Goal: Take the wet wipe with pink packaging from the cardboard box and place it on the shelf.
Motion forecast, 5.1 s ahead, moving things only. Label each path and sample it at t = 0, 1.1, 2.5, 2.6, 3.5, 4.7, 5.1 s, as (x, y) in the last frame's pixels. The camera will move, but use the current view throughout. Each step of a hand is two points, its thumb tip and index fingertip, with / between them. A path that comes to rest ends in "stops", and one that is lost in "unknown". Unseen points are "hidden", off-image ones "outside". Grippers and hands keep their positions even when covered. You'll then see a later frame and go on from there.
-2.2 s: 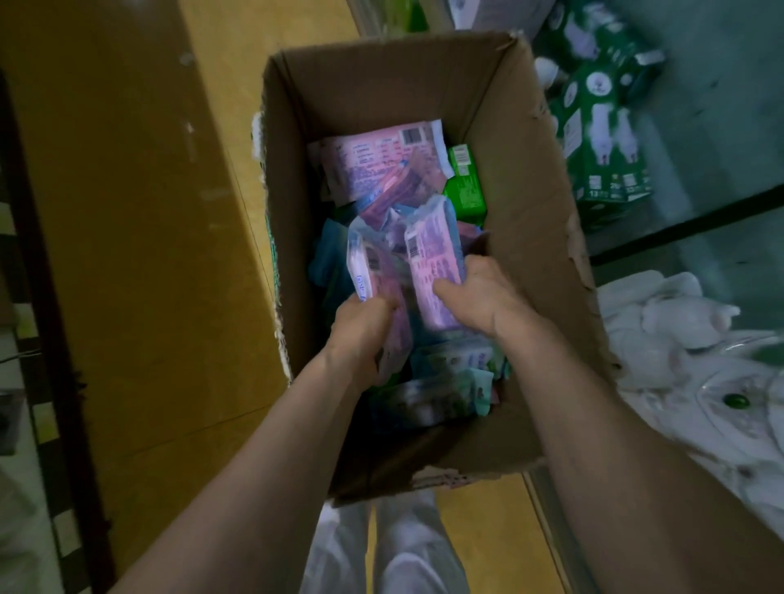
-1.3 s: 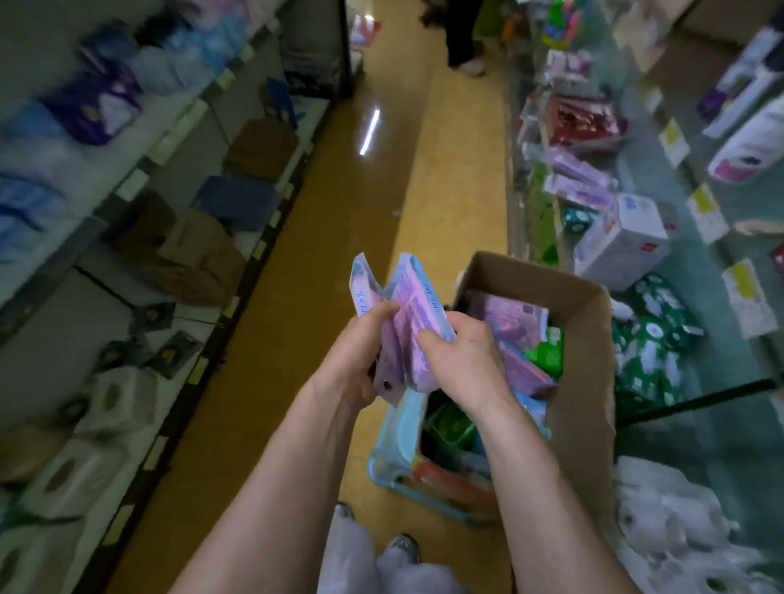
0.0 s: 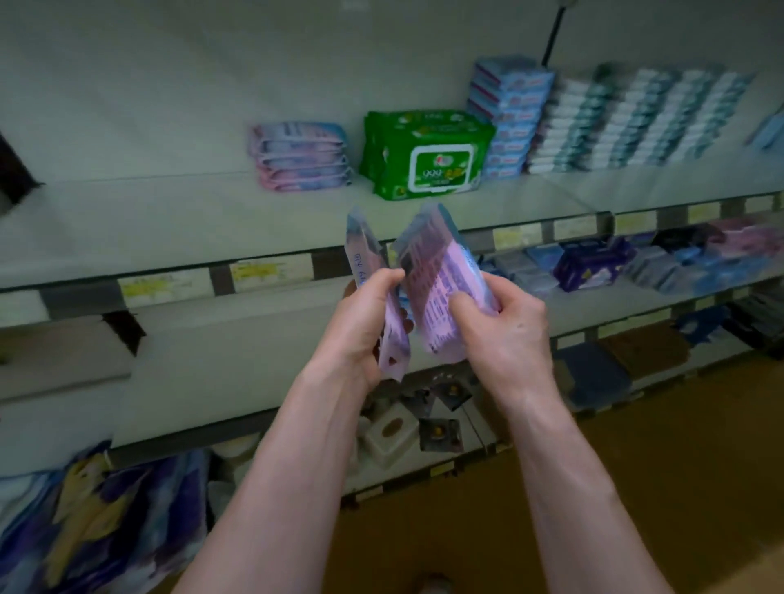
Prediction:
pink wet wipe pack: (443, 279) (360, 151) (276, 106) (277, 112) (265, 141) (281, 111) (280, 114)
pink wet wipe pack: (375, 291) (317, 194) (261, 169) (261, 173) (285, 190) (281, 179) (279, 182)
left hand: (407, 276)/(414, 284) (339, 163)/(329, 171) (250, 138)/(259, 137) (247, 144)/(258, 143) (262, 128)/(276, 134) (263, 144)/(284, 146) (250, 146)/(278, 151)
right hand: (456, 294)/(453, 291) (375, 161)/(365, 145) (296, 136)/(283, 107) (296, 143)/(284, 113) (289, 138)/(260, 132) (292, 135)/(285, 110) (294, 139)/(281, 119)

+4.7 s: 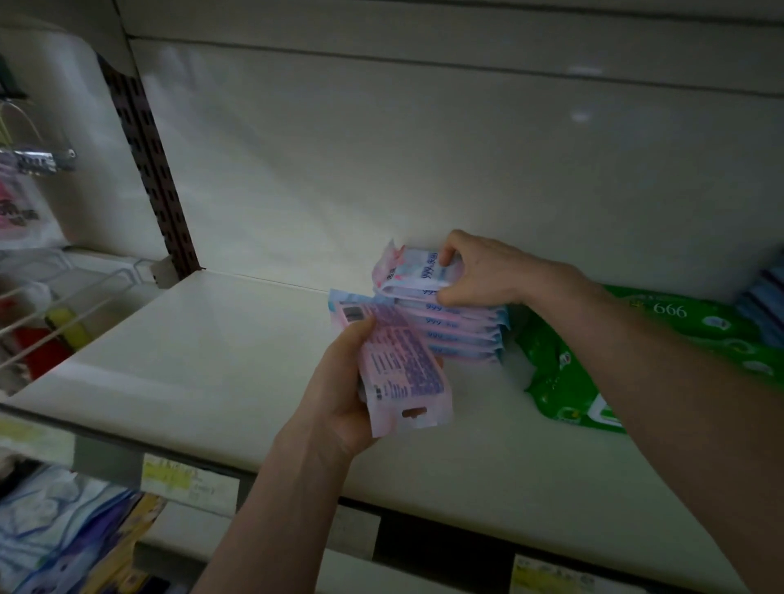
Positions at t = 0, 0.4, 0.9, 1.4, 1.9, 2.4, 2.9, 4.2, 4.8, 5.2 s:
pink wet wipe pack: (431, 271) (431, 268) (469, 294) stops
pink wet wipe pack: (394, 364) (390, 368) (396, 361) (429, 345) (441, 313) (458, 244) (450, 256) (481, 256) (497, 263) (489, 270)
left hand: (386, 319)/(417, 316) (368, 318)/(407, 321) (376, 330)/(434, 329) (418, 340)/(426, 346) (457, 349)/(469, 341) (410, 240)/(398, 234) (436, 230)/(394, 238) (469, 270)/(468, 260) (471, 284)/(466, 261) (521, 446)/(521, 430)
right hand: (436, 297)/(440, 262) (439, 297)/(433, 266) (405, 418)/(377, 348) (457, 334)/(442, 314) (443, 278)/(444, 281) (511, 247)/(516, 260) (460, 272)/(486, 242) (501, 268)/(504, 268) (555, 309)/(532, 282) (584, 476)/(563, 454)

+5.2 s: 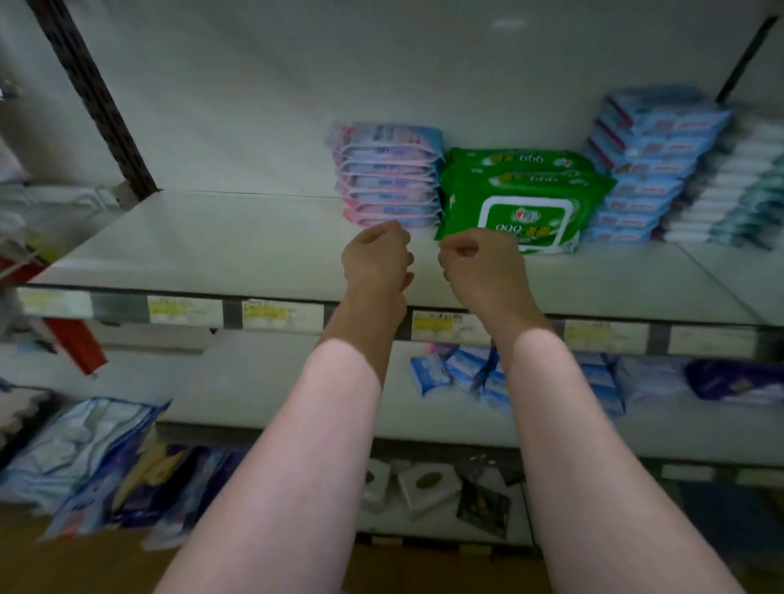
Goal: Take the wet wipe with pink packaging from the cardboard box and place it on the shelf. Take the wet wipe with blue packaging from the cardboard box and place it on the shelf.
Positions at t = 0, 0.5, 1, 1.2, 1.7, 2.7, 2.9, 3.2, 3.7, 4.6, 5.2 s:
left hand: (401, 233)/(402, 224) (415, 355)/(417, 356) outside outside unknown
right hand: (443, 245)/(434, 241) (445, 400)/(431, 404) outside outside unknown

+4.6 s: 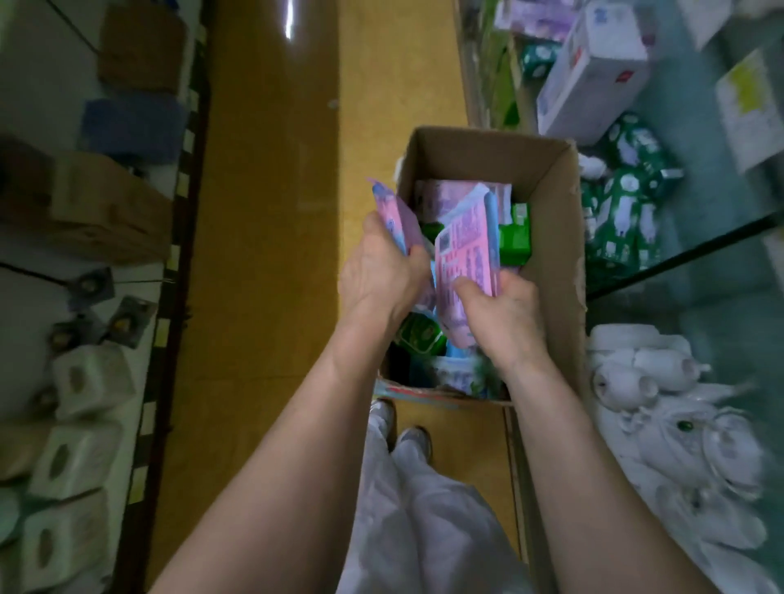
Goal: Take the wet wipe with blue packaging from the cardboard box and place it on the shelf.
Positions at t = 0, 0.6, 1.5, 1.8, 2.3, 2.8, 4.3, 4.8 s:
pink wet wipe pack: (468, 261) (23, 205) hidden hidden hidden hidden hidden hidden
pink wet wipe pack: (401, 233) (60, 187) outside hidden hidden hidden hidden hidden
left hand: (415, 239)/(388, 224) outside unknown
right hand: (460, 274)/(462, 283) (23, 244)/(80, 253) unknown

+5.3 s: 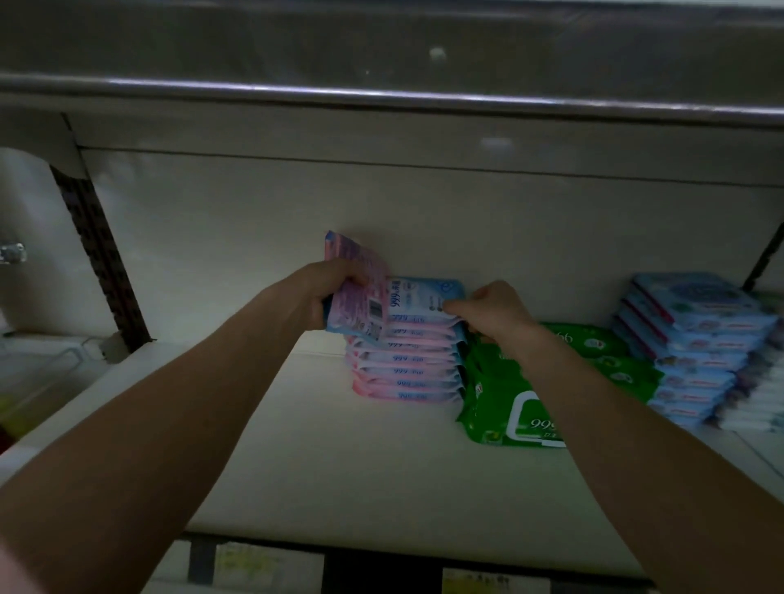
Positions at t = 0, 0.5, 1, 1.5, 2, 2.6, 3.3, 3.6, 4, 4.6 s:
pink wet wipe pack: (356, 288) (343, 292) (365, 298) (416, 244) (411, 275) (411, 284) (414, 285) (414, 287) (411, 281) (409, 282)
left hand: (364, 285)/(368, 285) (353, 288)/(360, 285) (374, 283)/(387, 285) (364, 252)/(369, 270) (365, 278)/(358, 281) (401, 280)/(389, 277) (440, 294)/(419, 289) (412, 303)/(404, 287) (406, 295)/(401, 272) (395, 333)/(391, 309)
right hand: (441, 304)/(457, 309) (406, 320)/(402, 293) (401, 351)/(381, 278) (433, 255)/(428, 254) (449, 272)/(456, 285) (423, 286)/(440, 274) (424, 303)/(426, 283) (427, 313)/(425, 283) (438, 309)/(422, 280) (440, 334)/(423, 307)

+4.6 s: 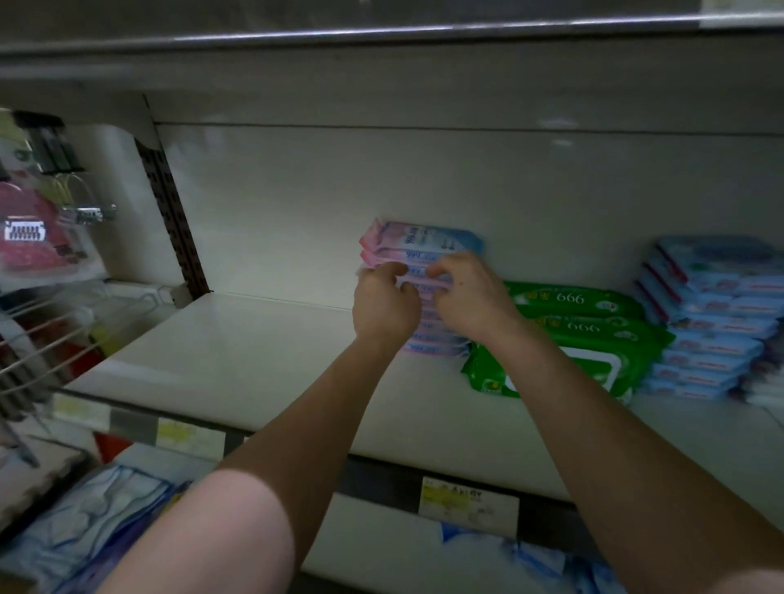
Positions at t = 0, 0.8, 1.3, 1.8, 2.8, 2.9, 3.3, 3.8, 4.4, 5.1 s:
left hand: (402, 281)/(402, 262) (384, 357)/(395, 338) (449, 586)/outside unknown
right hand: (442, 282)/(429, 259) (401, 391)/(407, 370) outside unknown

